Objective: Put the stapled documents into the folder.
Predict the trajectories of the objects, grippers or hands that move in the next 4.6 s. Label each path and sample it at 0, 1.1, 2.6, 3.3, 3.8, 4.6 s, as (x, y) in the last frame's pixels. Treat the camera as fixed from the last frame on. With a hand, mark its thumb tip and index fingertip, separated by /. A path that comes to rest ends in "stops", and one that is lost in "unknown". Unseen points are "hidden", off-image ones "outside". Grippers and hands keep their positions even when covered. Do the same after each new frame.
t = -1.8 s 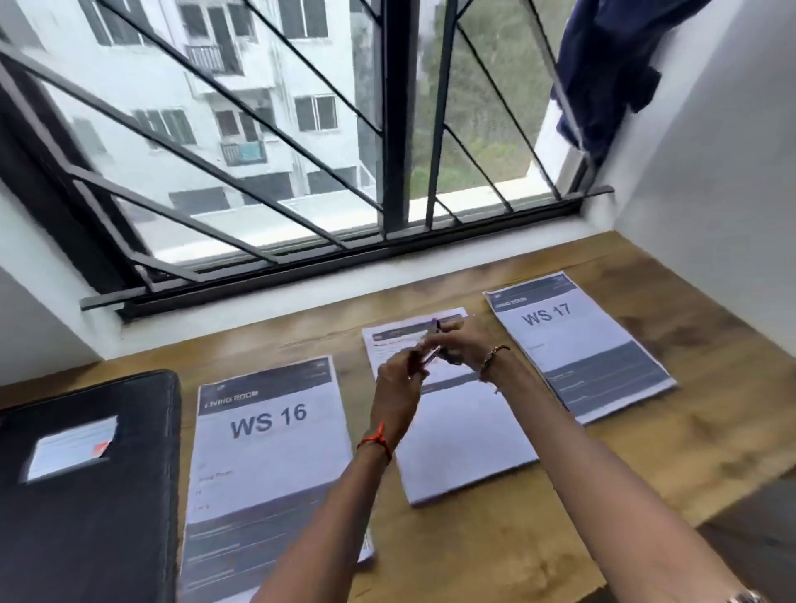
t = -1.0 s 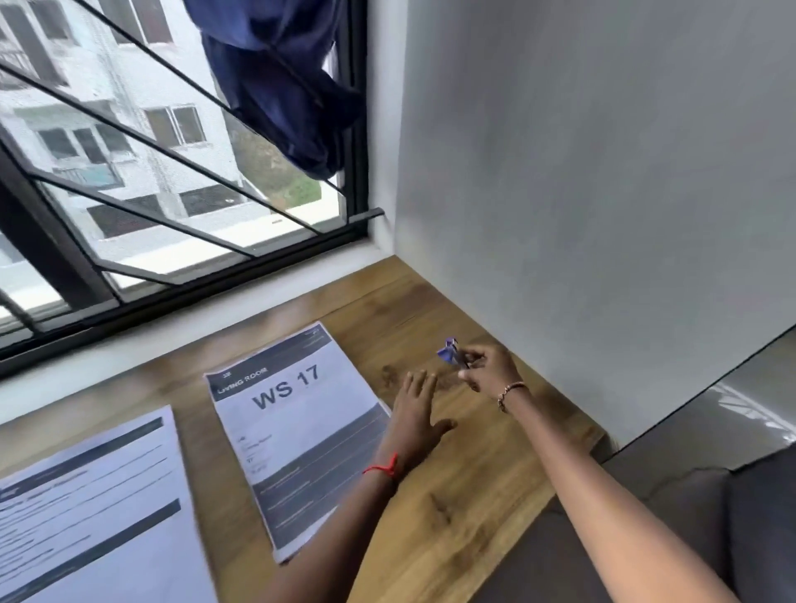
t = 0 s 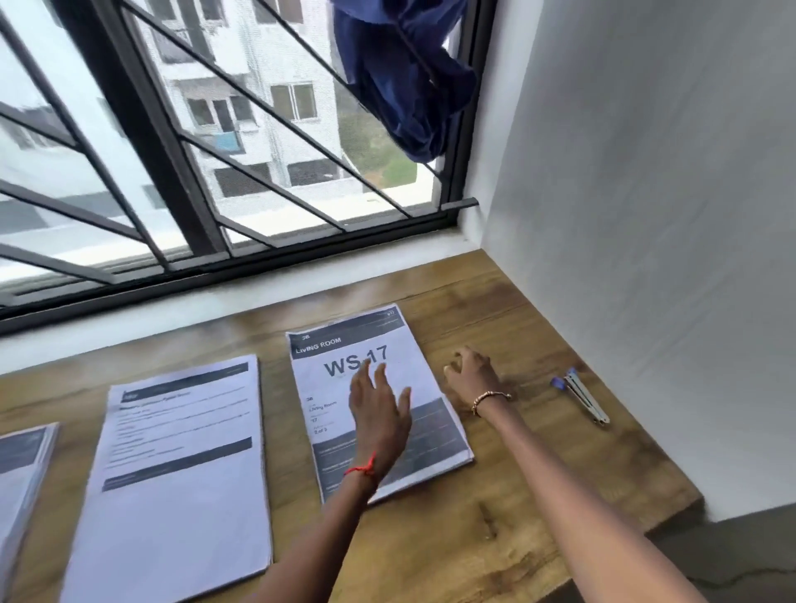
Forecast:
WS 16 document pile: (19, 491) (19, 491) (44, 523) (236, 453) (232, 462) (356, 415)
WS 17 document pile: (371, 398) (183, 475) (156, 488) hidden hidden hidden
left hand: (406, 383)/(381, 363) (102, 503)/(116, 472) outside (84, 484)/(101, 465) (107, 481)/(89, 457) (282, 427)/(260, 398)
right hand: (450, 367)/(455, 359) (266, 446)/(268, 448) (18, 505)/(36, 474) (226, 439)/(228, 416) (233, 428)/(257, 429) (365, 387)/(376, 377)

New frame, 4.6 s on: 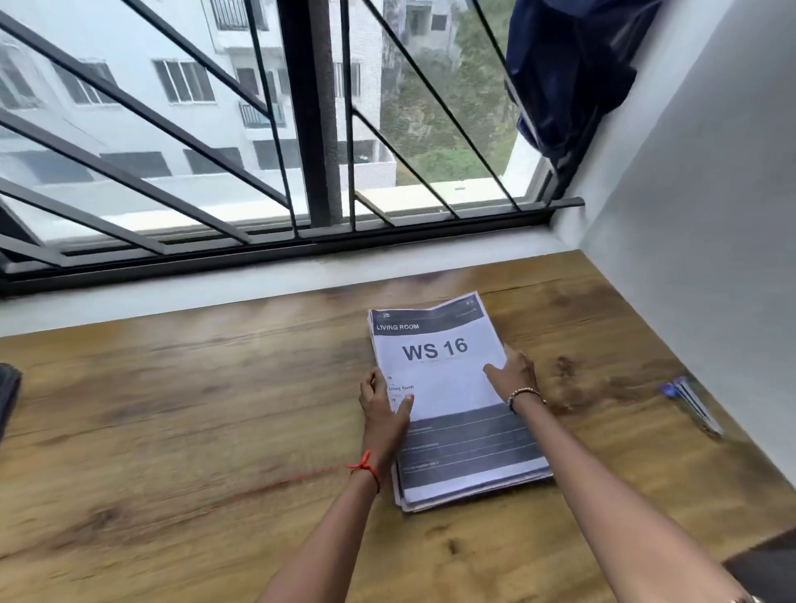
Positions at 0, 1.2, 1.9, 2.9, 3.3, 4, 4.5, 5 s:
WS 16 document pile: (450, 395) (456, 392) (469, 371) stops
black zippered folder: (7, 392) (7, 392) (7, 392) outside outside (208, 456) (250, 445) (250, 447)
left hand: (411, 396)/(385, 367) (425, 393)/(385, 359) (186, 451)/(151, 407) outside outside (167, 504)/(96, 473) (220, 495)/(180, 477) (197, 537)/(188, 460)
right hand: (483, 370)/(488, 361) (489, 370)/(514, 337) (250, 434)/(261, 404) outside outside (275, 430)/(294, 439) (306, 437)/(344, 407) (308, 454)/(339, 429)

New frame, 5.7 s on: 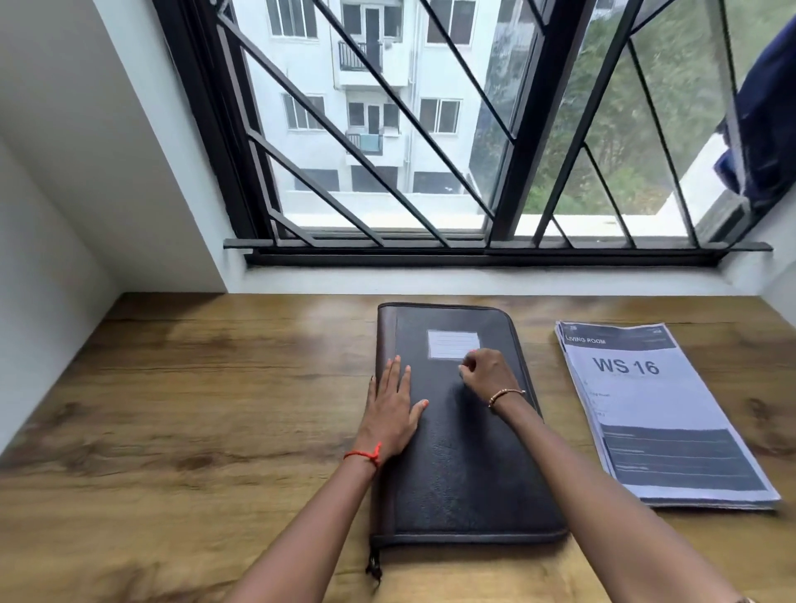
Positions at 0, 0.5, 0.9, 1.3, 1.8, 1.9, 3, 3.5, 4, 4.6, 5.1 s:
left hand: (424, 394)/(405, 358) (421, 349)/(401, 322) (423, 337)/(396, 317) (422, 343)/(397, 324) (423, 337)/(396, 314) (422, 337)/(396, 315) (423, 338)/(396, 315) (420, 341)/(396, 314) (417, 342)/(395, 314) (426, 362)/(399, 329) (439, 428)/(408, 382)
right hand: (463, 366)/(464, 371) (429, 317)/(427, 322) (397, 295)/(396, 298) (383, 305)/(382, 309) (392, 307)/(382, 311) (392, 307)/(384, 313) (447, 309)/(445, 313) (490, 311)/(485, 316) (508, 325)/(501, 325) (530, 384)/(526, 381) (545, 435)/(541, 429)

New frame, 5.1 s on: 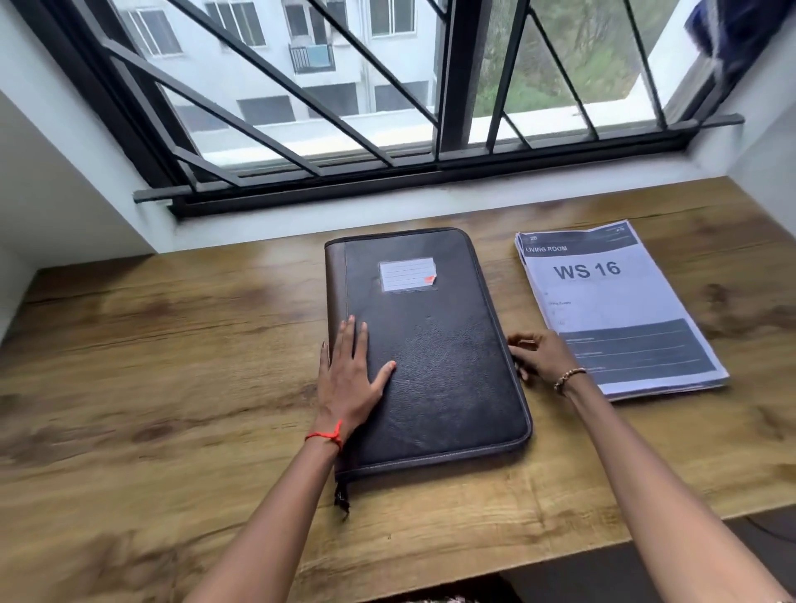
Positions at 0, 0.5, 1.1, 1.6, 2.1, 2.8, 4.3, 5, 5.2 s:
black zippered folder: (420, 342) (419, 343) (418, 340) (415, 343) (411, 347) (414, 349) (396, 359) (319, 372) (319, 366)
left hand: (393, 362)/(361, 320) (394, 404)/(362, 354) (371, 418)/(359, 374) (352, 430)/(346, 386) (353, 443)/(345, 396) (376, 446)/(346, 394) (355, 438)/(332, 396) (232, 467)/(248, 469) (237, 470)/(247, 481)
right hand: (507, 350)/(503, 346) (524, 395)/(515, 391) (530, 436)/(524, 425) (470, 456)/(459, 462) (381, 465)/(390, 471) (360, 481)/(361, 496) (460, 386)/(457, 367) (432, 415)/(434, 375) (432, 415)/(434, 375)

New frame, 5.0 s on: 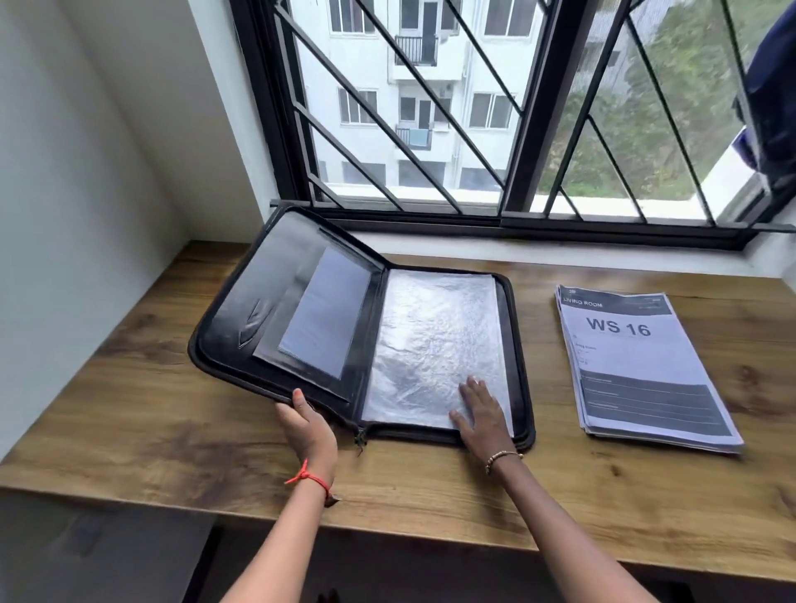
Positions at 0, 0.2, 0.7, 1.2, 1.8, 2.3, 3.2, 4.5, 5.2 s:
WS 16 document pile: (637, 364) (637, 364) (637, 364) (637, 364) (637, 364) (637, 364) (632, 361) (643, 366) (549, 333)
left hand: (295, 388)/(302, 399) (292, 401)/(294, 417) (317, 417)/(274, 407) (390, 391)/(367, 352) (487, 341)/(491, 323) (560, 344)/(550, 335) (608, 366)/(595, 331) (602, 338)/(603, 321) (509, 315)/(497, 302)
right hand: (452, 408)/(461, 378) (452, 408)/(461, 377) (450, 408)/(460, 376) (466, 397)/(475, 375) (576, 364)/(574, 365) (653, 359)/(664, 353) (646, 364)/(675, 352) (662, 351)/(678, 351) (584, 302)/(583, 304)

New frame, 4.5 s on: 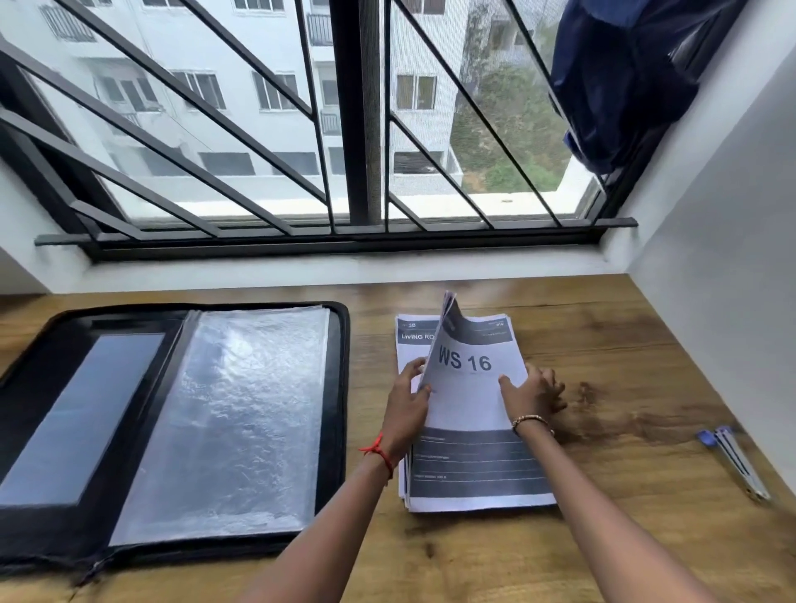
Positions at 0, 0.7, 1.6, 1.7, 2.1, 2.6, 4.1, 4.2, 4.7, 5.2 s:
WS 16 document pile: (475, 404) (362, 384) (259, 386) (263, 383) (299, 363) (318, 345) (265, 226) (250, 216) (210, 218) (198, 228)
left hand: (425, 381)/(429, 359) (314, 370)/(309, 349) (207, 387)/(215, 349) (210, 385)/(222, 352) (220, 337)/(232, 332) (228, 327)/(230, 312) (211, 329)/(216, 326) (211, 331)/(214, 330) (215, 326)/(221, 322) (224, 316)/(224, 315)
right hand: (502, 378)/(520, 375) (406, 339)/(408, 340) (292, 375)/(305, 359) (297, 375)/(309, 359) (320, 356)/(334, 339) (332, 343)/(347, 330) (293, 236)/(300, 215) (283, 224)/(288, 204) (247, 214)/(244, 195) (236, 221)/(232, 204)

